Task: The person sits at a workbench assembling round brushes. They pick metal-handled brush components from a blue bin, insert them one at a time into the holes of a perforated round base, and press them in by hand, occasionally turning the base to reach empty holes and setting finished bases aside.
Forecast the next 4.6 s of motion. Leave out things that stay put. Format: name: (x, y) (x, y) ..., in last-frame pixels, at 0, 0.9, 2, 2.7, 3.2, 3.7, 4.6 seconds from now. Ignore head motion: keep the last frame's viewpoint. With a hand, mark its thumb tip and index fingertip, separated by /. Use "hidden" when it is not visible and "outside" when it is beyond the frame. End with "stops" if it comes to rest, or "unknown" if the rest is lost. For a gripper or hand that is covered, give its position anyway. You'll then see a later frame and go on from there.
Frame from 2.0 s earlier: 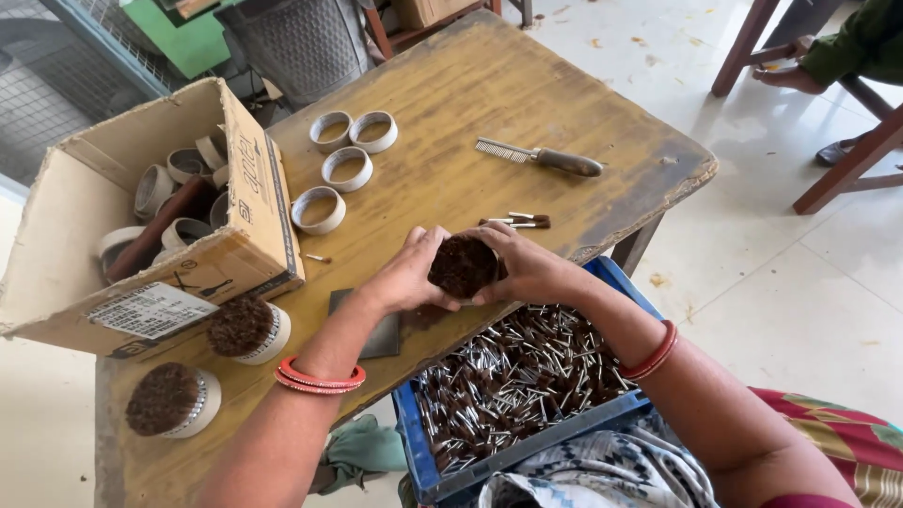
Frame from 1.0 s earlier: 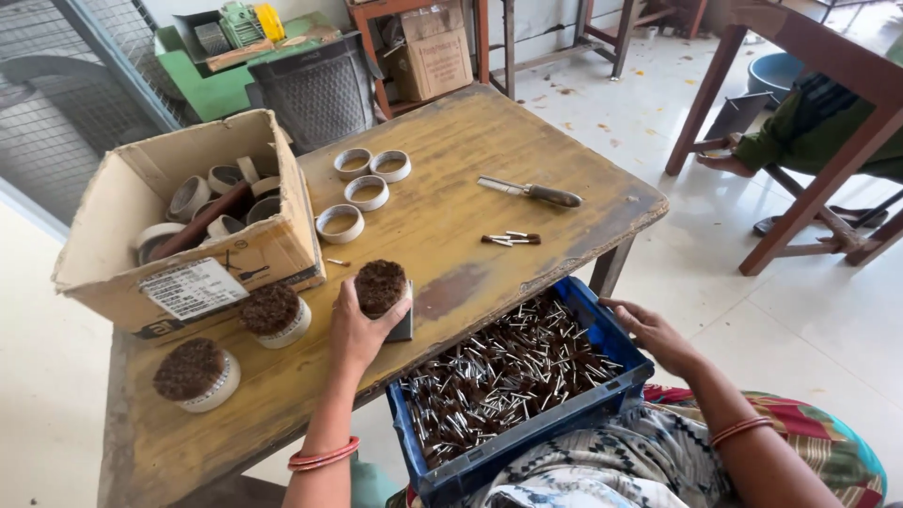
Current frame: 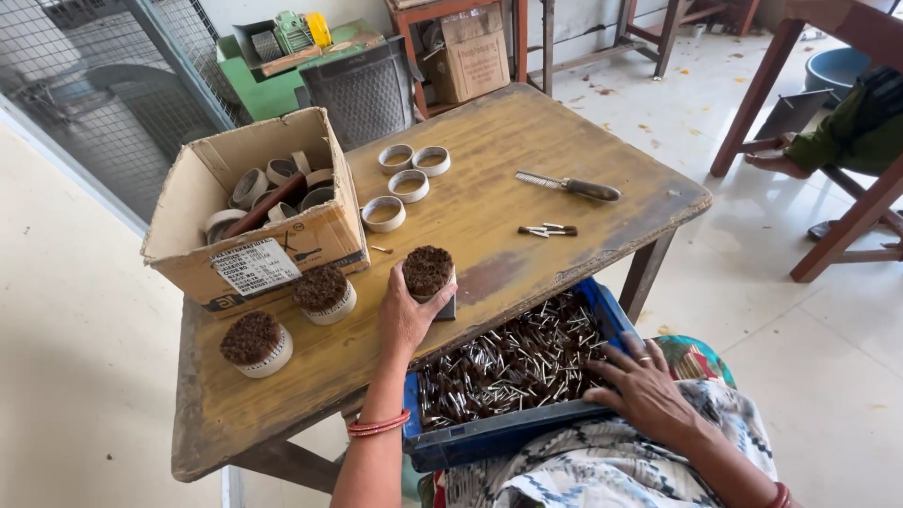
round white base packed with brown brushes: (429, 275) (434, 270) (451, 269) (433, 248) (456, 269) (451, 256) (446, 271)
blue plastic bin of brush components: (519, 367) (626, 356) (618, 355) (636, 369) (620, 357) stops
left hand: (456, 287)/(410, 261) (460, 285)/(416, 258) (476, 284)/(433, 260) (475, 275)/(429, 223) (479, 284)/(435, 249) (477, 277)/(433, 226) (468, 286)/(430, 256)
right hand: (589, 393)/(590, 359) (656, 447)/(639, 417) (608, 291)/(625, 263) (625, 311)/(632, 266) (623, 300)/(625, 258) (618, 301)/(620, 260) (624, 300)/(627, 261)

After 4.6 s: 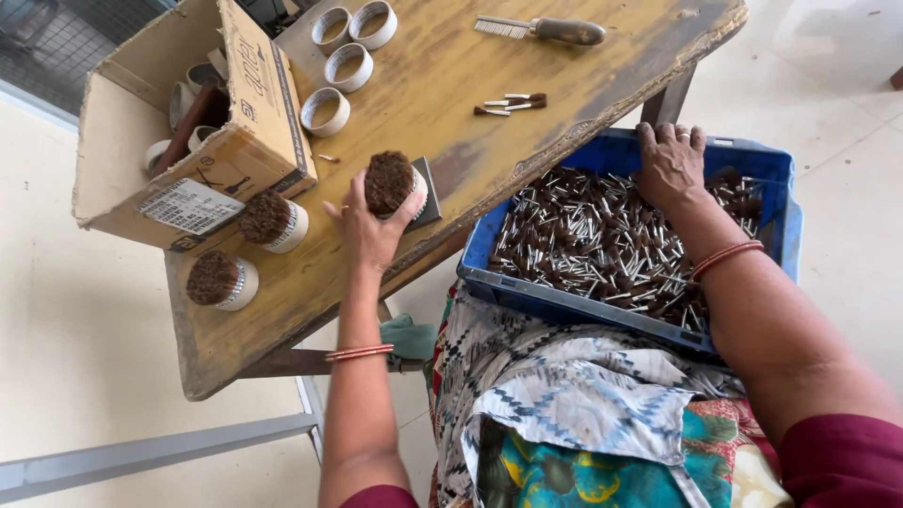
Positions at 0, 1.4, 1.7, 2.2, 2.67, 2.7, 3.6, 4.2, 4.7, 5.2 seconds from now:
round white base packed with brown brushes: (394, 185) (381, 174) (388, 178) (394, 190) (387, 184) (389, 188) (371, 187) (367, 183) (372, 174) (388, 186)
blue plastic bin of brush components: (629, 243) (629, 243) (630, 243) (631, 244) (631, 242) (632, 244) (622, 248) (565, 254) (566, 271) (594, 250)
left hand: (420, 199)/(374, 168) (415, 192)/(353, 158) (417, 193)/(369, 162) (421, 210)/(368, 158) (414, 195)/(350, 164) (418, 196)/(349, 164) (399, 190)/(339, 168) (401, 200)/(334, 163) (400, 193)/(346, 162) (424, 207)/(365, 173)
right hand: (639, 173)/(646, 121) (636, 174)/(643, 122) (632, 177)/(638, 126) (637, 173)/(640, 122) (638, 175)/(645, 124) (638, 174)/(645, 123) (630, 175)/(637, 120) (533, 198)/(520, 150) (521, 188)/(522, 187) (524, 178)/(528, 157)

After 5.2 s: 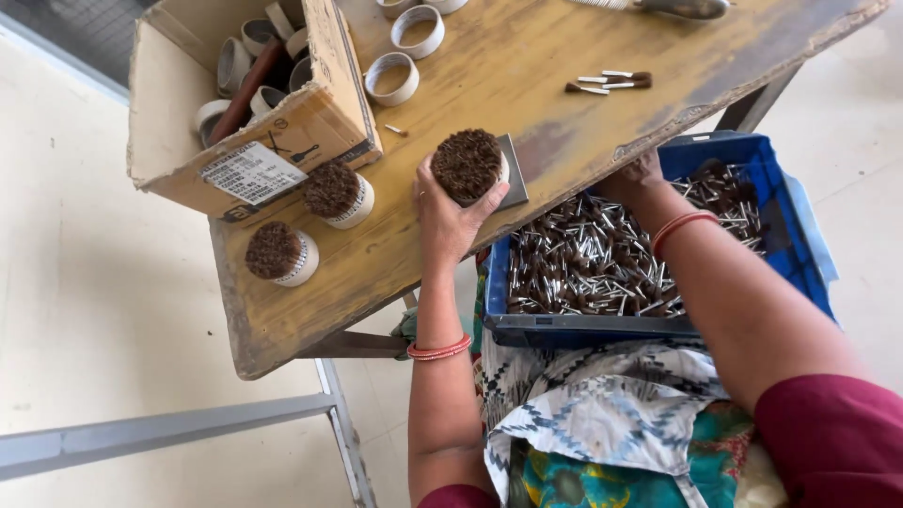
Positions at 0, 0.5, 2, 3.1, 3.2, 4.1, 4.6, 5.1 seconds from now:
round white base packed with brown brushes: (470, 167) (479, 178) (467, 164) (477, 194) (484, 186) (420, 167) (487, 186) (466, 179)
blue plastic bin of brush components: (652, 247) (635, 255) (644, 255) (653, 261) stops
left hand: (509, 192)/(443, 151) (512, 199)/(457, 153) (506, 189)/(438, 131) (509, 207)/(435, 159) (517, 210)/(456, 159) (484, 190)/(410, 131) (519, 209)/(462, 153) (501, 198)/(428, 156)
right hand: (584, 166)/(589, 144) (587, 168)/(593, 145) (597, 162)/(606, 130) (609, 173)/(609, 140) (609, 172)/(608, 139) (601, 162)/(605, 135) (606, 164)/(612, 132) (607, 168)/(613, 130)

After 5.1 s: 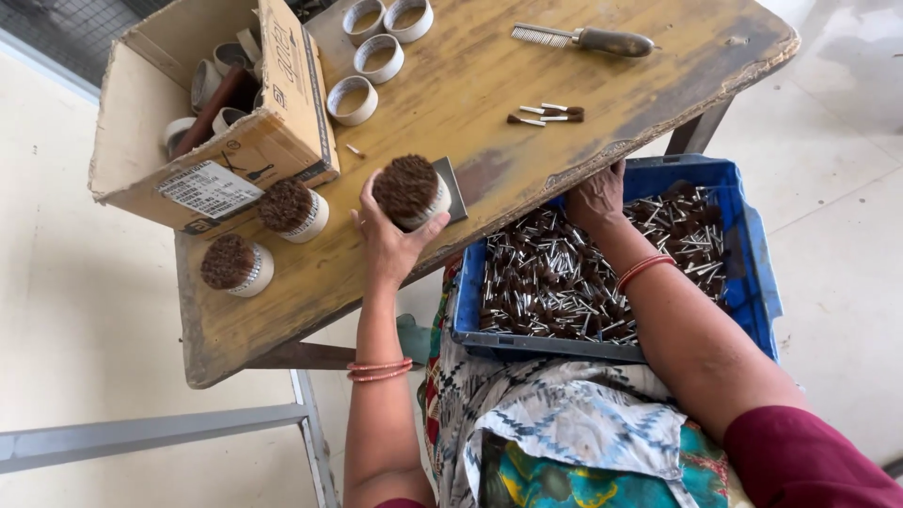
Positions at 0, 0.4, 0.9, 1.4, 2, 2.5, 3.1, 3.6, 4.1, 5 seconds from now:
round white base packed with brown brushes: (411, 192) (337, 164) (417, 197) (405, 199) (398, 175) (399, 188) (371, 259) (409, 245) (190, 227) (214, 222)
blue plastic bin of brush components: (611, 265) (609, 260) (609, 267) (610, 265) (608, 258) (607, 265) (591, 247) stops
empty white cardboard ring: (351, 100) (351, 100) (351, 100) (351, 100) (351, 100) (351, 100) (351, 100) (351, 100) (351, 100) (489, 135)
left hand: (442, 210)/(376, 170) (400, 188)/(344, 151) (444, 219)/(392, 171) (436, 216)/(369, 172) (434, 198)/(373, 164) (434, 200)/(383, 164) (323, 274)/(372, 231) (372, 252)/(407, 215) (227, 223)/(165, 209) (472, 168)/(474, 147)
right hand: (565, 182)/(569, 145) (570, 176)/(569, 151) (565, 177)/(569, 150) (565, 173)/(571, 145) (565, 175)/(565, 143) (564, 179)/(567, 153) (456, 284)/(450, 271) (435, 334)/(404, 270) (435, 256)/(418, 223) (498, 161)/(493, 158)

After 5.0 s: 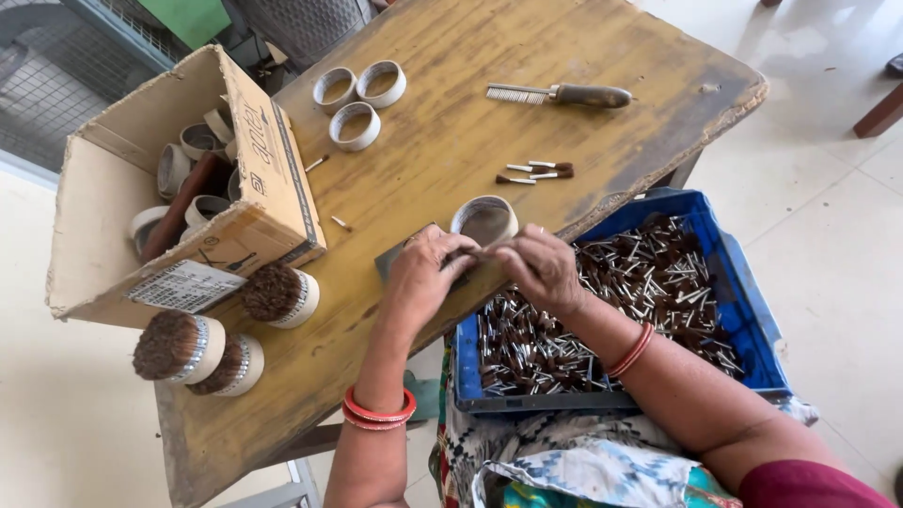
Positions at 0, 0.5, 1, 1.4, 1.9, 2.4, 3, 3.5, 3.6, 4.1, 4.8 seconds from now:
empty white cardboard ring: (484, 224) (505, 223) stops
handful of metal-handled brush components: hidden hidden hidden (570, 299) (572, 332) (547, 306) (576, 314) (583, 317) (580, 326) (552, 305) (551, 317)
left hand: (471, 257)/(469, 236) (489, 269)/(478, 235) (544, 277)/(506, 261) (588, 333)/(548, 287) (577, 367)/(565, 319) (549, 299)/(560, 303) (598, 338)/(594, 317) (605, 353)/(589, 309) (604, 351)/(594, 313) (578, 323)/(573, 307) (552, 291)/(570, 298)
right hand: (497, 251)/(492, 247) (596, 207)/(597, 232) (591, 315)/(626, 254) (567, 264)/(573, 244) (591, 348)/(586, 312) (555, 338)/(557, 296) (591, 305)/(588, 291) (579, 332)/(576, 284) (578, 330)/(574, 319) (577, 314)/(573, 294) (569, 331)/(558, 319)

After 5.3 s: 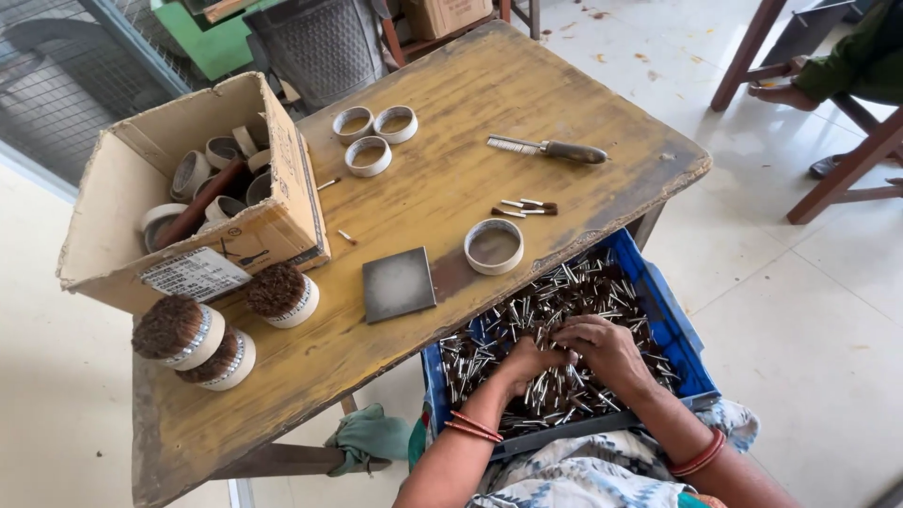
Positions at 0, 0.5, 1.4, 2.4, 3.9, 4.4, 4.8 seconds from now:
handful of metal-handled brush components: (547, 343) (541, 332) (541, 337) (538, 336) (522, 316) (530, 324) (524, 319)
left hand: (573, 361)/(569, 343) (561, 352)/(550, 317) (557, 356)/(553, 333) (555, 340)/(557, 331) (539, 320)/(537, 312) (555, 344)/(558, 336) (547, 332)/(546, 323)
right hand: (567, 344)/(559, 334) (541, 341)/(548, 296) (550, 349)/(533, 337) (554, 331)/(540, 318) (551, 330)/(538, 318) (528, 364)/(528, 300) (547, 346)/(532, 327)

